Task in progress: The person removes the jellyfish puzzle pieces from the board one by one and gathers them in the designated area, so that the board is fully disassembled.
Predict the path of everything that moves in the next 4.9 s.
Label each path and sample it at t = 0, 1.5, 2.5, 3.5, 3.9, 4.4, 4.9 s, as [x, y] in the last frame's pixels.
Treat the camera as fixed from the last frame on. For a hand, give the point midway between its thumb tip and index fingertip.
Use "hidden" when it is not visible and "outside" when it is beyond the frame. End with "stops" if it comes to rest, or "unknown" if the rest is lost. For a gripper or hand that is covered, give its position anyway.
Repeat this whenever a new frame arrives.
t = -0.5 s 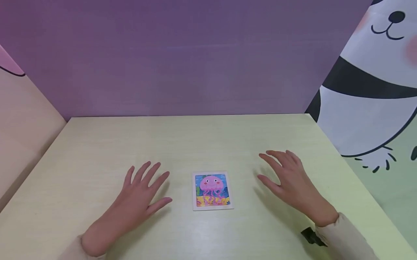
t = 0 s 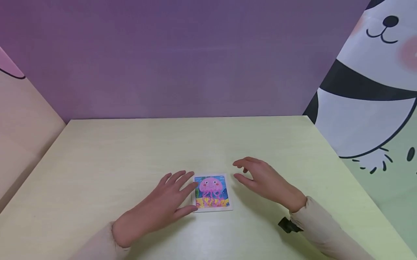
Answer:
left hand: [205, 193] [215, 201] stops
right hand: [241, 170] [231, 180] [228, 181] [229, 183] [228, 179] stops

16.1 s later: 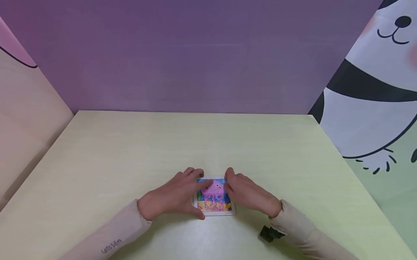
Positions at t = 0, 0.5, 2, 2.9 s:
blue and pink corner puzzle piece: [223, 183] [223, 183] [224, 182] [242, 156]
left hand: [217, 197] [218, 198] [223, 206] [224, 203]
right hand: [233, 183] [233, 184] [232, 183] [247, 157]

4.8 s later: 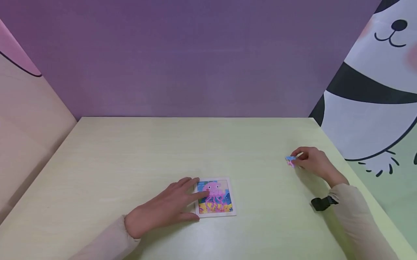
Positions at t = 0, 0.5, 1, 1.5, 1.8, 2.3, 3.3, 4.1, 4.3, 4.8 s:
pink puzzle piece with jellyfish eye: [213, 186] [213, 186] [213, 186] [213, 186] [213, 186] [213, 186] [212, 186] [212, 185] [213, 182] [221, 172]
right hand: [294, 158] [294, 157] [287, 153] [267, 159] [254, 159] [229, 175] [223, 183] [225, 182] [226, 179] [233, 171]

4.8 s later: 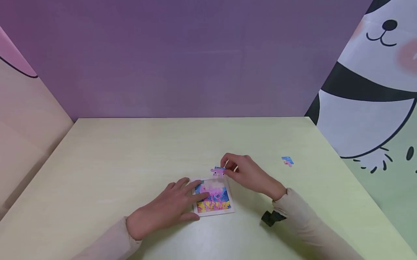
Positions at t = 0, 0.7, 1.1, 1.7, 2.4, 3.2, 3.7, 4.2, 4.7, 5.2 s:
pink puzzle piece with jellyfish eye: [218, 171] [241, 156] [253, 152] [267, 157] [268, 158] stops
right hand: [230, 170] [252, 155] [263, 150] [277, 154] [277, 157] [274, 153] [263, 152] [248, 157] [233, 162] [217, 175]

